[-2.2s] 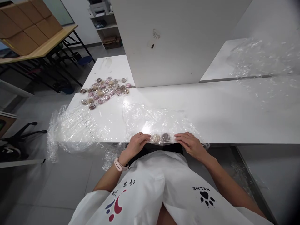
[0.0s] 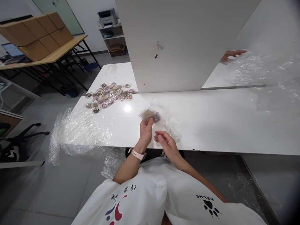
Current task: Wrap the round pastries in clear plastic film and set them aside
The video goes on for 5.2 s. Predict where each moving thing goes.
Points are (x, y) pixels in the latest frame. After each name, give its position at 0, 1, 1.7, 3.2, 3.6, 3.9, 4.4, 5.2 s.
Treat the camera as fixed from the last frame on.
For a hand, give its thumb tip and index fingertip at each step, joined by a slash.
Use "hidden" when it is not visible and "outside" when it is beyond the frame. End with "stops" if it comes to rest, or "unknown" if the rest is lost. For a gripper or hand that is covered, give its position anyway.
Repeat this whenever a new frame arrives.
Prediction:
clear plastic film sheet: (157, 120) (205, 109) hidden hidden hidden hidden hidden hidden
round dark pastry: (156, 117) (205, 104) hidden hidden hidden hidden hidden hidden
clear plastic film sheet: hidden hidden (248, 94) (175, 116) (172, 132) (176, 127) (167, 125) (167, 125)
left hand: (154, 118)/(154, 116) (151, 132)/(151, 127) (149, 131)/(150, 127) (112, 131)/(102, 113) (149, 149)/(161, 146) (167, 136)/(167, 122) (137, 102)/(132, 95) (135, 107)/(131, 101)
right hand: (162, 132)/(156, 130) (210, 109)/(212, 106) (216, 95)/(227, 85) (225, 105)/(232, 114) (211, 139)/(215, 141) (223, 119)/(215, 120) (168, 122)/(167, 115) (175, 113)/(176, 108)

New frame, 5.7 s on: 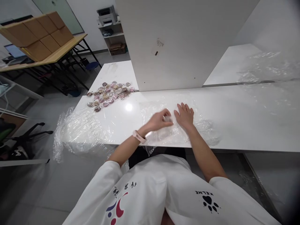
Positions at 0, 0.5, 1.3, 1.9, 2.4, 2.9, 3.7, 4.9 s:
clear plastic film sheet: (176, 125) (176, 125) (176, 121) (176, 117) (175, 117) (171, 125) (166, 129) (163, 125)
round dark pastry: (166, 118) (161, 129) (161, 129) (162, 125) (163, 122) (160, 133) (160, 133) (160, 122)
round tan pastry: hidden (174, 132) (174, 132) (174, 132) (175, 125) (174, 135) (172, 133) (165, 128)
left hand: (169, 120)/(168, 115) (158, 151)/(163, 137) unknown
right hand: (176, 110)/(178, 104) (180, 146)/(177, 135) (186, 135)/(182, 130) (199, 136)/(199, 130) (177, 128)/(174, 123) (177, 137)/(177, 130) (176, 141)/(172, 132) (174, 132)/(171, 133)

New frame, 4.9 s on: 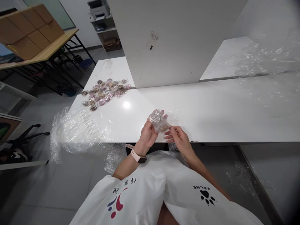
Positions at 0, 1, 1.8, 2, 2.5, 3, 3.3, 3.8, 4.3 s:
clear plastic film sheet: (160, 121) (168, 143) (221, 64) hidden hidden hidden hidden hidden hidden
clear plastic film sheet: hidden hidden hidden hidden (272, 92) (206, 116) (194, 117) (167, 114) (169, 115)
right hand: (171, 128)/(168, 129) (168, 144)/(158, 136) (222, 65)/(219, 65) (205, 73)/(209, 71) (240, 97)/(248, 95) (184, 129)/(181, 121) (177, 113)/(182, 106) (165, 114)/(165, 108) (174, 114)/(175, 107)

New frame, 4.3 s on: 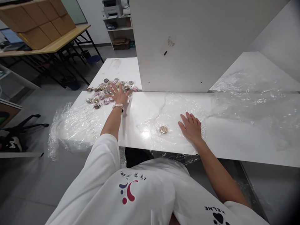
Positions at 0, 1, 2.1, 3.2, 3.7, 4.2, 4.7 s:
clear plastic film sheet: (173, 124) (173, 124) (179, 127) (180, 118) (172, 122) stops
round tan pastry: (163, 130) (163, 130) (163, 130) (169, 128) (164, 129) (164, 126) (167, 125)
round pink pastry: hidden hidden (167, 138) (177, 127) (175, 131) (175, 130) (174, 125)
left hand: (131, 91)/(121, 84) (153, 121)/(159, 115) (147, 126)/(144, 125) (167, 130)/(173, 126) (164, 129)/(161, 124) (160, 127)/(160, 127) (161, 131)/(164, 120)
right hand: (180, 122)/(181, 115) (181, 122)/(181, 115) (180, 164)/(175, 163) (178, 137)/(177, 126) (178, 128)/(179, 128) (180, 134)/(180, 133) (182, 125)/(183, 121)

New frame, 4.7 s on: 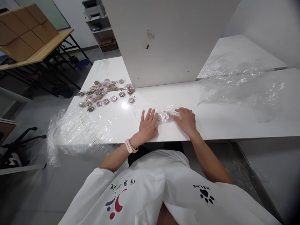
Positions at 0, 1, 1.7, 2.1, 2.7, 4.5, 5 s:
clear plastic film sheet: (164, 116) (170, 130) (200, 81) hidden hidden hidden hidden
round tan pastry: (160, 117) (168, 130) hidden hidden hidden hidden hidden
round pink pastry: (166, 116) (172, 131) (199, 82) hidden hidden hidden hidden
clear plastic film sheet: hidden hidden hidden hidden hidden (138, 121) (147, 100)
left hand: (155, 123)/(156, 112) (167, 124)/(164, 128) (146, 129)/(147, 127) (148, 129)/(151, 127) (148, 129)/(151, 127) (107, 123)/(101, 115) (78, 100)/(52, 83)
right hand: (174, 115)/(175, 111) (173, 128)/(166, 120) (203, 78)/(203, 75) (236, 65)/(240, 58) (194, 84)/(197, 75) (175, 111)/(175, 113) unknown

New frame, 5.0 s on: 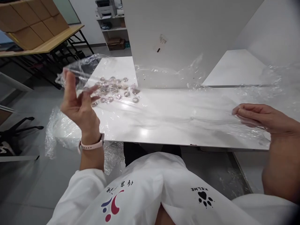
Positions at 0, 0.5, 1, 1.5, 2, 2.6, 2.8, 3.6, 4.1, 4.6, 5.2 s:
clear plastic film sheet: (164, 100) (181, 108) (185, 122) (175, 118) (175, 118) (175, 118) (175, 118) (174, 116) (170, 117) (170, 112) (169, 115)
round tan pastry: (135, 99) (135, 99) (134, 99) (133, 99) (132, 99) hidden hidden (150, 125) (150, 125) (151, 121) (152, 122)
round dark pastry: (127, 94) (127, 94) (127, 94) hidden hidden hidden (157, 128) (158, 122) (158, 122) (157, 118) (158, 121)
left hand: (90, 93)/(70, 73) (134, 72)/(136, 59) (137, 100)/(144, 99) (141, 103)/(134, 92) (131, 100)/(134, 98) (153, 127)/(158, 122) (154, 135)/(161, 131) (147, 155)/(151, 144) (142, 113)/(143, 115) (150, 121)/(152, 114) (148, 120)/(146, 117)

